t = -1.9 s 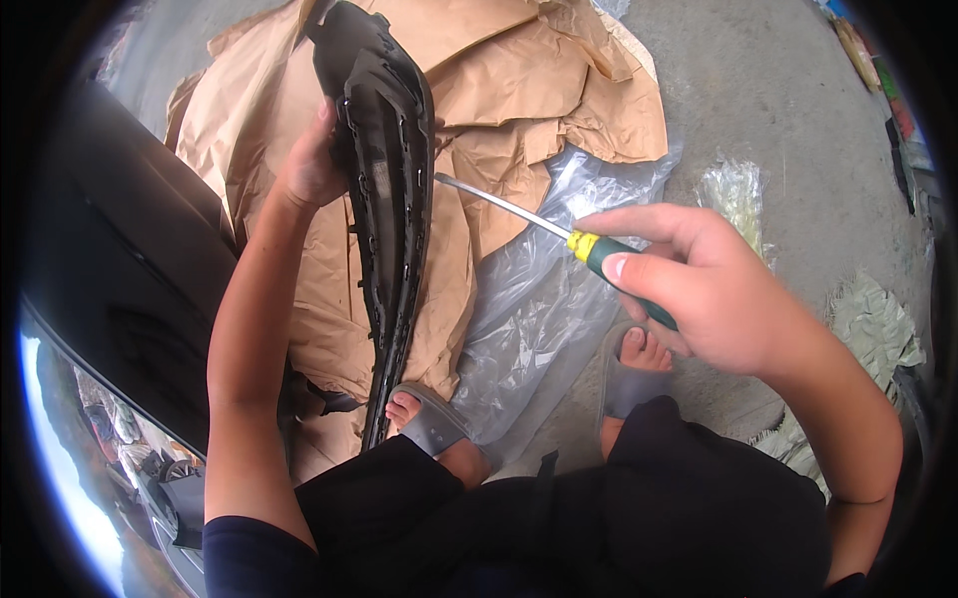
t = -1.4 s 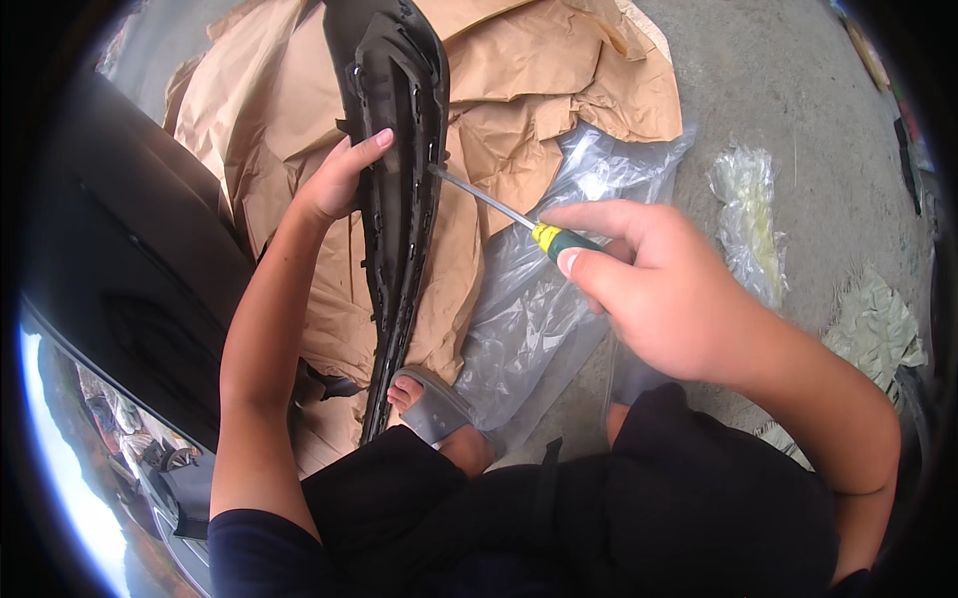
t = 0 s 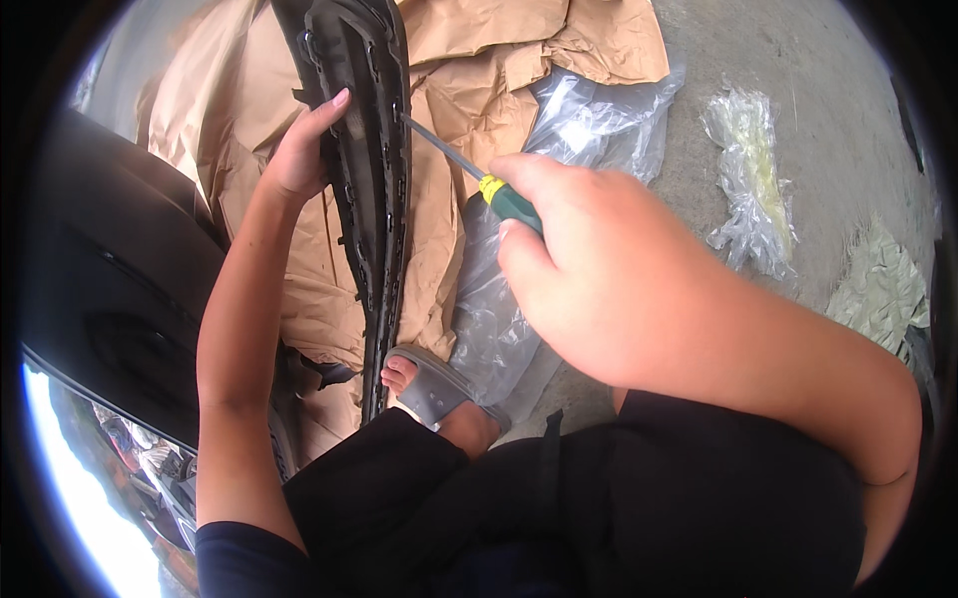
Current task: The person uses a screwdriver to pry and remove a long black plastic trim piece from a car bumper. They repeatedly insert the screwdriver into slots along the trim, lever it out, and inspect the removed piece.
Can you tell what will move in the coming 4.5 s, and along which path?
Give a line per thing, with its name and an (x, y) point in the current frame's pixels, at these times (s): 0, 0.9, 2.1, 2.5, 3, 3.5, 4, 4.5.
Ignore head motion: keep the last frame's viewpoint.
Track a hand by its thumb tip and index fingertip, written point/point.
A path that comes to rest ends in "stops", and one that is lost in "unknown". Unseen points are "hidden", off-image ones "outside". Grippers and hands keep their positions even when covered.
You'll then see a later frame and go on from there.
green and yellow screwdriver: (489, 185) (436, 198) (432, 227) (441, 223) (465, 193) (464, 172) (453, 202) (525, 205)
left hand: (342, 90)/(378, 95) (365, 85)/(381, 95) (366, 90)/(383, 97) (366, 91)/(384, 97) (361, 102)/(399, 100) (361, 115)/(403, 106) (363, 110)/(402, 101) (381, 105)/(406, 104)
right hand: (518, 258)/(516, 205) (449, 303)/(463, 222) (403, 274)/(426, 252) (414, 274)/(429, 247) (463, 261)/(456, 246) (454, 221)/(455, 208) (430, 263)/(445, 220) (513, 253)/(526, 202)

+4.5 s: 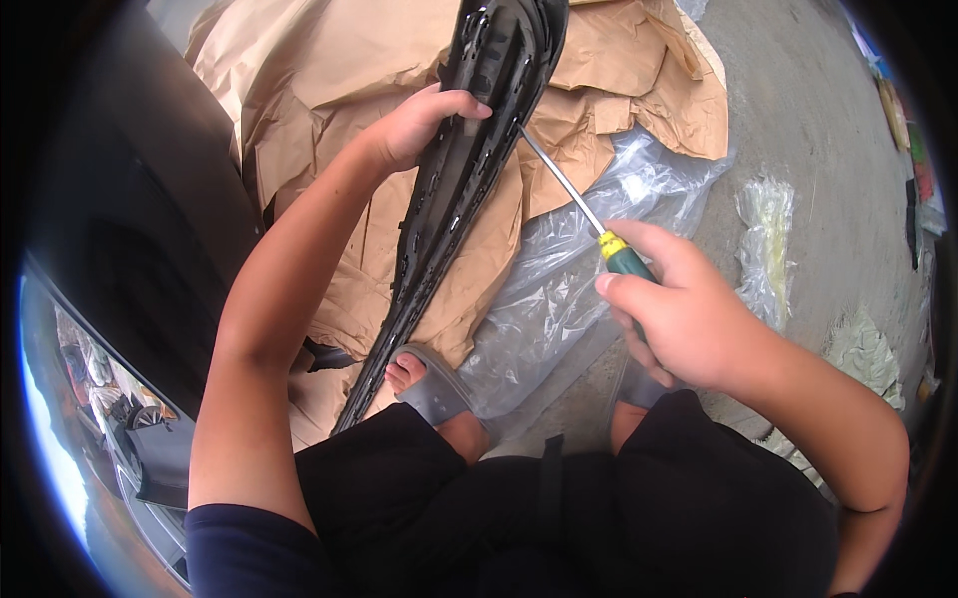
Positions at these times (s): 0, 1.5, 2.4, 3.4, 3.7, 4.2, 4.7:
green and yellow screwdriver: (608, 241) (556, 243) (524, 297) (491, 332) (494, 314) (487, 315) (485, 303)
long black plastic bumper trim with chrome edging: (454, 191) (454, 187) (454, 204) (453, 218) (445, 218) (448, 223) (454, 223)
left hand: (476, 107)/(492, 113) (429, 113)/(502, 133) (428, 117)/(483, 133) (427, 128)/(487, 155) (433, 134)/(493, 172) (441, 139)/(492, 180) (437, 143)/(481, 172)
right hand: (601, 280)/(598, 238) (566, 286)/(567, 231) (518, 324)/(537, 298) (484, 357)/(502, 334) (485, 341)/(504, 314) (483, 351)/(499, 304) (480, 342)/(501, 298)

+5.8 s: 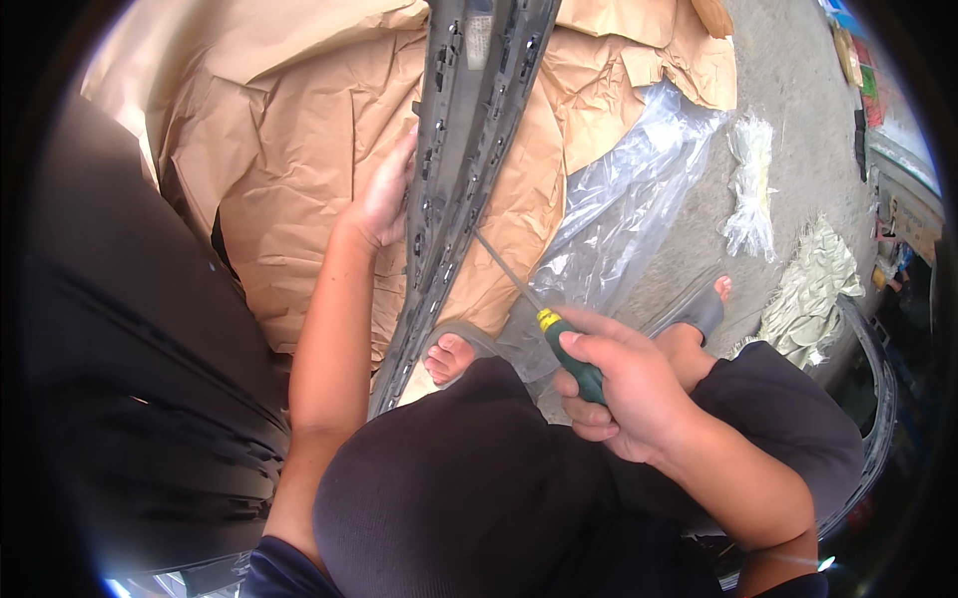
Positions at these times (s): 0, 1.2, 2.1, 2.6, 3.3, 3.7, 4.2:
green and yellow screwdriver: (546, 317) (539, 302) (526, 320) (514, 310) (518, 315) (536, 318) (542, 337)
left hand: (413, 128)/(458, 144) (423, 146)/(467, 172) (421, 151)/(474, 182) (422, 159)/(468, 180) (446, 185)/(439, 219) (427, 181)/(441, 199) (426, 184)/(467, 205)
right hand: (566, 336)/(547, 317) (556, 308)/(540, 301) (543, 330)/(520, 322) (520, 322)/(506, 333) (514, 336)/(521, 306) (549, 343)/(523, 330) (560, 383)/(559, 328)

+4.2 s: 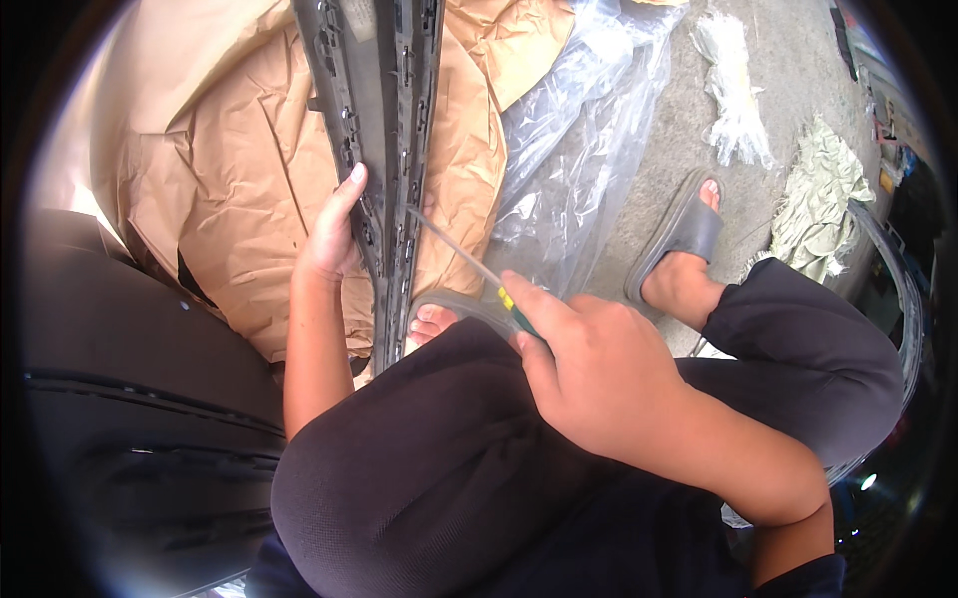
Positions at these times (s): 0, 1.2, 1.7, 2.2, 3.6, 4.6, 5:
green and yellow screwdriver: (506, 296) (511, 285) (518, 261) (505, 244) (524, 272) (606, 85) (606, 85)
long black plastic bumper trim with chrome edging: (389, 182) (403, 175) (406, 173) (399, 175) (405, 172) (376, 229) (375, 151)
left hand: (359, 162)/(413, 170) (380, 168)/(407, 175) (380, 160)/(408, 172) (353, 166)/(411, 170) (382, 157)/(426, 167) (338, 146)/(385, 150) (345, 179)/(364, 190)
right hand: (535, 344)/(524, 283) (536, 341)/(523, 275) (519, 318)/(504, 258) (471, 311)/(500, 244) (535, 313)/(529, 272) (426, 226)/(422, 225) (417, 254)/(410, 238)

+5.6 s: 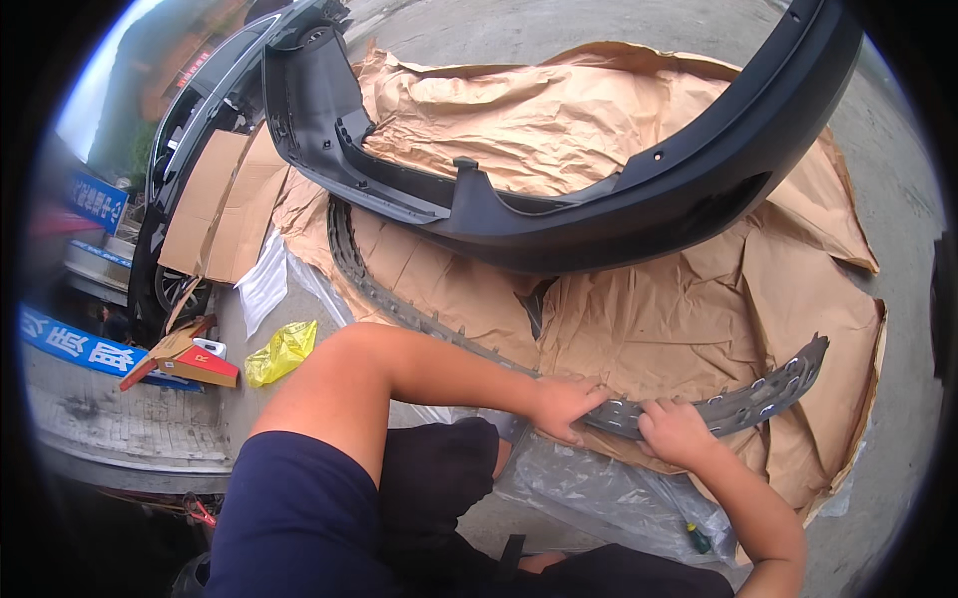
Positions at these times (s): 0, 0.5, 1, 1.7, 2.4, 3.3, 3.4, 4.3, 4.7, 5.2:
long black plastic bumper trim with chrome edging: (546, 389) (593, 383) (550, 350) (589, 356) (638, 319) (640, 346) (638, 347) (647, 359) (690, 379) (689, 395)
left hand: (577, 440)/(609, 393) (602, 410)/(626, 376) (636, 409)/(630, 380) (612, 387)/(626, 363) (659, 362)/(649, 337) (668, 379)/(655, 364) (668, 373)/(655, 359) (656, 377)/(653, 366) (669, 400)/(679, 360) (661, 436)/(684, 418)
right hand: (644, 439)/(651, 426) (658, 420)/(673, 401) (685, 407)/(699, 381) (719, 446)/(752, 463) outside outside outside (763, 444)/(779, 452) (733, 416)/(760, 378) (774, 413)/(776, 400)

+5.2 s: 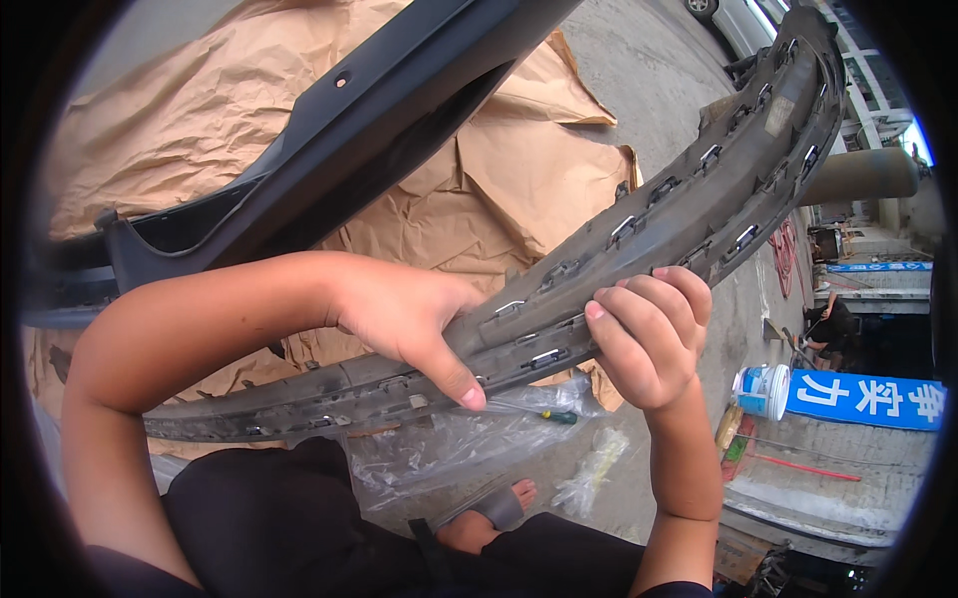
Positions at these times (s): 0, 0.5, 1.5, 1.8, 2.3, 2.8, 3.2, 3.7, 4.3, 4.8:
long black plastic bumper trim with chrome edging: (486, 347) (502, 325) (495, 358) (493, 359) (504, 350) (508, 350) (514, 364) (511, 372) (491, 316) (486, 326)
left hand: (490, 412)/(492, 364) (478, 370)/(492, 322) (473, 394)/(492, 355) (472, 398)/(490, 366) (481, 398)/(490, 355) (467, 385)/(471, 348) (486, 394)/(490, 348) (485, 393)/(489, 330) (483, 340)/(489, 301) (493, 303)/(478, 306)
right hand: (595, 314)/(596, 306) (585, 345)/(565, 328) (523, 379)/(521, 349) (520, 375)/(517, 350) (525, 380)/(521, 329) (570, 364)/(556, 310) (583, 400)/(578, 345) (600, 358)/(593, 360) (566, 334)/(556, 269) (562, 302)/(538, 296)

